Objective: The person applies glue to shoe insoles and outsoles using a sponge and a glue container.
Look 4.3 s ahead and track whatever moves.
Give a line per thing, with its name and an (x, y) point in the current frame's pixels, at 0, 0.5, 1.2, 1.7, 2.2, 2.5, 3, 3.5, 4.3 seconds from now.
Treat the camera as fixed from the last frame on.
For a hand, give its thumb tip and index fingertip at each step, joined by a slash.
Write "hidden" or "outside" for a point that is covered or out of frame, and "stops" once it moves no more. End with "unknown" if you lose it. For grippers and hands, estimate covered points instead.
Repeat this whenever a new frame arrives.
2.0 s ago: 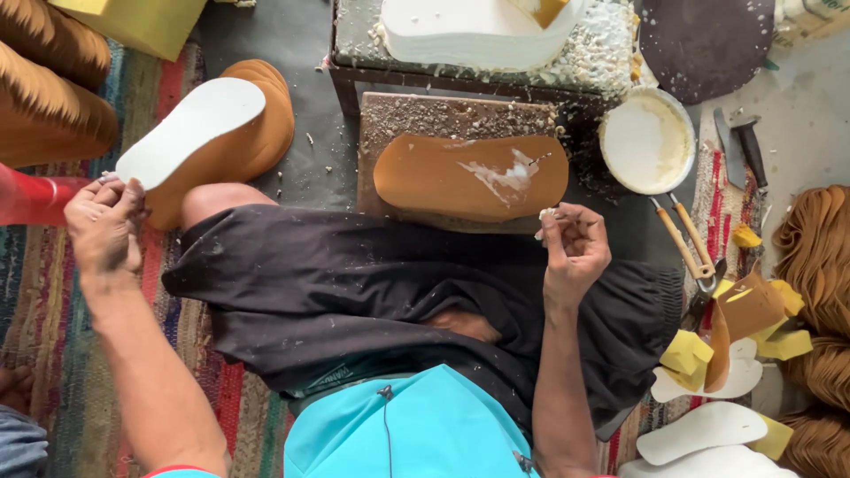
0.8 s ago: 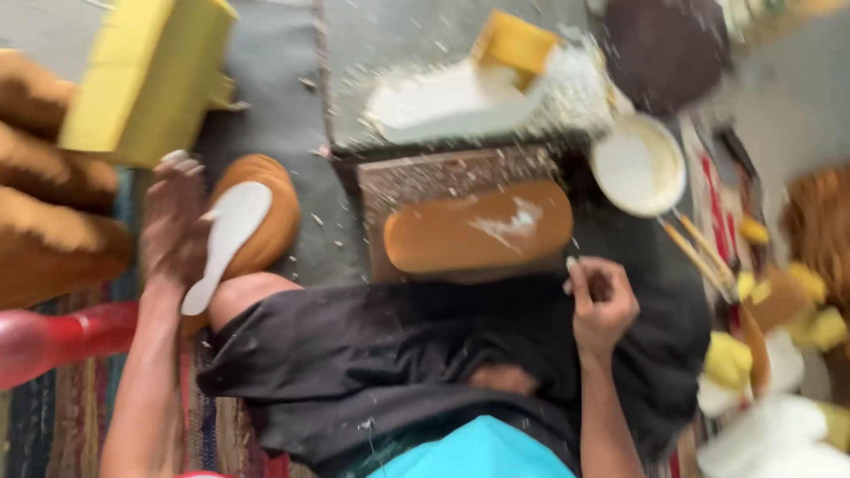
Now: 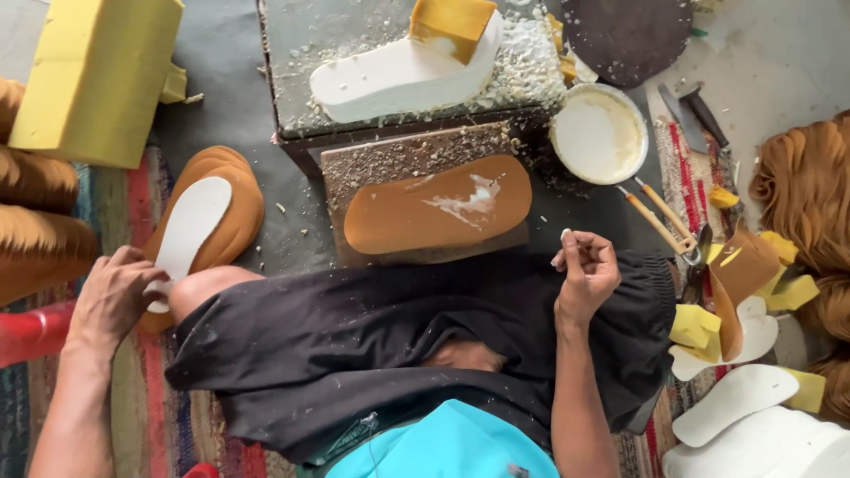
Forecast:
white foam insole: (187, 236) (189, 227) (192, 62) (262, 119) stops
yellow glue sponge: (452, 25) (452, 25) (452, 25) (452, 25) (434, 1) (572, 25) (604, 215) (602, 206) (627, 141)
stack of white insoles: (404, 76) (404, 76) (404, 76) (404, 76) (391, 72) (401, 59) (425, 13) (404, 69) (397, 61)
left hand: (162, 300)/(165, 279) (144, 297)/(164, 271) (192, 105)/(176, 122) (241, 178)/(232, 196) (321, 122)/(340, 61) (329, 118)/(339, 63) (317, 50)/outside (313, 69)/(310, 80) (251, 56)/(267, 62)
right hand: (568, 232)/(576, 237) (570, 232)/(576, 236) (569, 227)/(574, 230) (570, 228)/(574, 230) (425, 10)/outside (579, 62)/(601, 22) (615, 224)/(611, 214) (613, 216)/(606, 208) (612, 171)/(622, 141)

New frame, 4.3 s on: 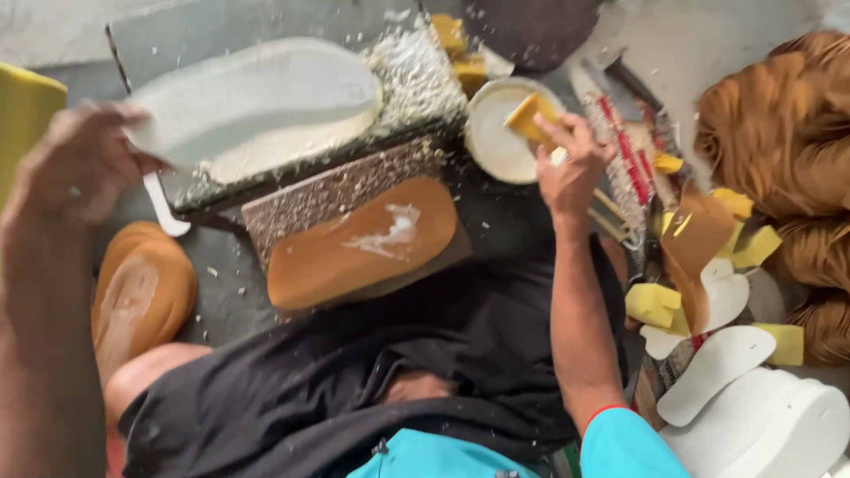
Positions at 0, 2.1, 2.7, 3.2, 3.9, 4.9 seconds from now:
yellow glue sponge: (534, 121) (255, 144) (255, 115) (362, 12) (323, 60) (323, 60)
stack of white insoles: (252, 101) (265, 118) stops
white foam insole: hidden (232, 94) (232, 94) (172, 156) (62, 269) (271, 324)
left hand: (102, 128)/(129, 128) (366, 3)/outside (187, 175)/(185, 139) unknown
right hand: (532, 152)/(532, 121) (226, 151)/(229, 124) (299, 121)/(245, 105) (364, 53)/outside (279, 187)/(280, 108) (395, 248)/(409, 231)

